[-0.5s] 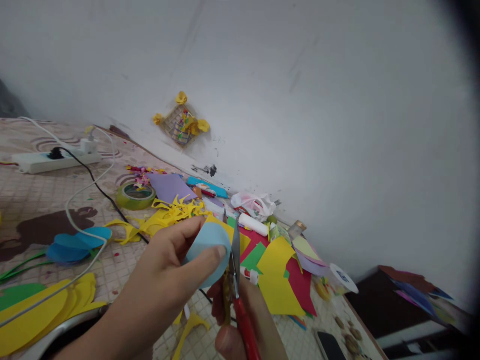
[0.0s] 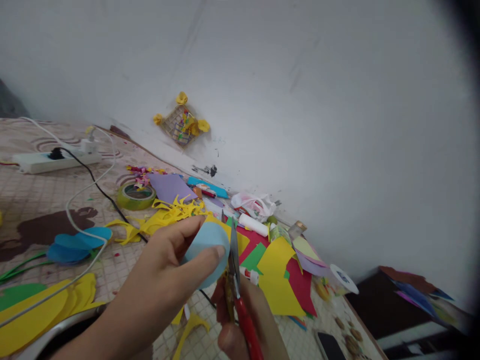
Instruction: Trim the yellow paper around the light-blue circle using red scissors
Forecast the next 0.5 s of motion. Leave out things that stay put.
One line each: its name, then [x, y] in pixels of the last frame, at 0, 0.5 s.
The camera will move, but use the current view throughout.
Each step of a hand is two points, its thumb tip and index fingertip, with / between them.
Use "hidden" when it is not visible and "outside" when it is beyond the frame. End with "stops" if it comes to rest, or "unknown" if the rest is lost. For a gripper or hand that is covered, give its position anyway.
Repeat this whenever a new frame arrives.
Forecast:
left hand: [229, 263]/[222, 261] [227, 249]/[215, 259]

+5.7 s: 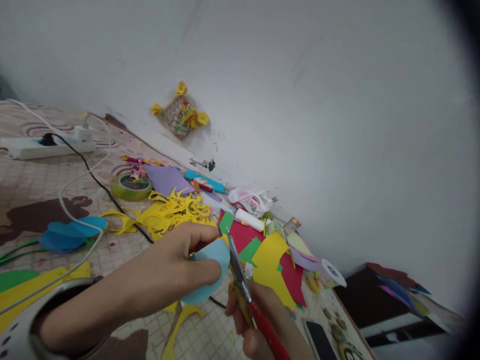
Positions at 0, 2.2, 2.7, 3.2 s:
red-handled scissors: hidden [259, 310] [291, 261] hidden
light-blue oval paper template: [206, 270] [207, 285] [222, 289] [216, 260]
yellow paper piece, trimmed to an oval: [223, 241] [230, 254] [240, 278] [236, 259]
left hand: [228, 273]/[217, 285] [226, 292]/[217, 293] [229, 301]/[228, 315] [240, 258]/[222, 272]

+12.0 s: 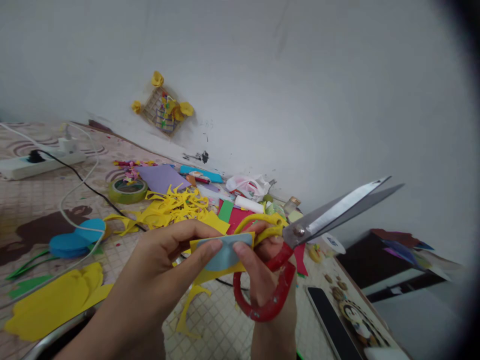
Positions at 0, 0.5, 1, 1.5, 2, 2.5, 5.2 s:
red-handled scissors: [294, 236] [295, 236] [306, 236] [307, 234] [308, 234] [308, 234] hidden
light-blue oval paper template: [223, 252] [223, 252] [228, 249] [230, 250] [229, 250] [230, 251] [168, 218]
yellow paper rectangle: [221, 260] [219, 260] [225, 260] [226, 260] [226, 259] [227, 260] [166, 201]
left hand: [224, 242]/[232, 256] [221, 242]/[227, 254] [214, 238]/[215, 258] [214, 241]/[220, 261] [215, 242]/[222, 258] [216, 245]/[225, 262] [196, 215]/[189, 229]
right hand: [233, 238]/[244, 234] [232, 243]/[245, 234] [242, 241]/[251, 235] [244, 239]/[251, 236] [247, 235]/[255, 231] [248, 238]/[254, 235] unknown

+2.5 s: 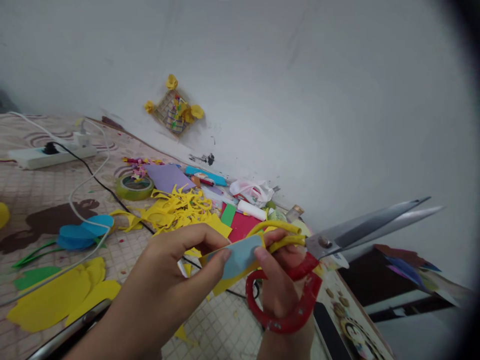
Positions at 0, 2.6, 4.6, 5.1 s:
red-handled scissors: [319, 246] hidden [211, 256] [211, 256]
light-blue oval paper template: [239, 257] [181, 219] [175, 219] [171, 217]
yellow paper rectangle: [235, 266] [179, 202] [172, 201] [167, 199]
left hand: [225, 249]/[233, 267] [209, 218]/[200, 231] [207, 216]/[187, 250] [204, 223]/[188, 234]

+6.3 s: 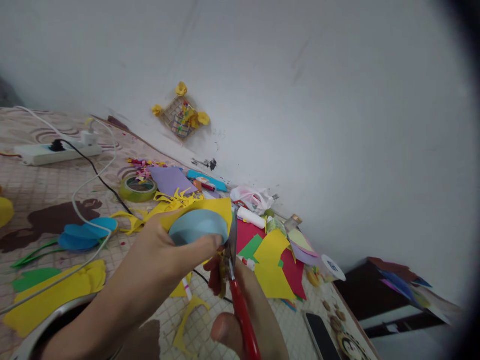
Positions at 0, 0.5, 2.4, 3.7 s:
red-handled scissors: [231, 270] [231, 269] [300, 256] [213, 274]
light-blue oval paper template: [198, 227] [198, 227] hidden [159, 196]
yellow paper rectangle: [198, 210] [198, 210] hidden [164, 181]
left hand: [231, 215]/[236, 220] [220, 236]/[209, 245] unknown
right hand: [213, 345]/[211, 267] [214, 334]/[211, 275] [276, 291]/[267, 270] [191, 318]/[185, 288]

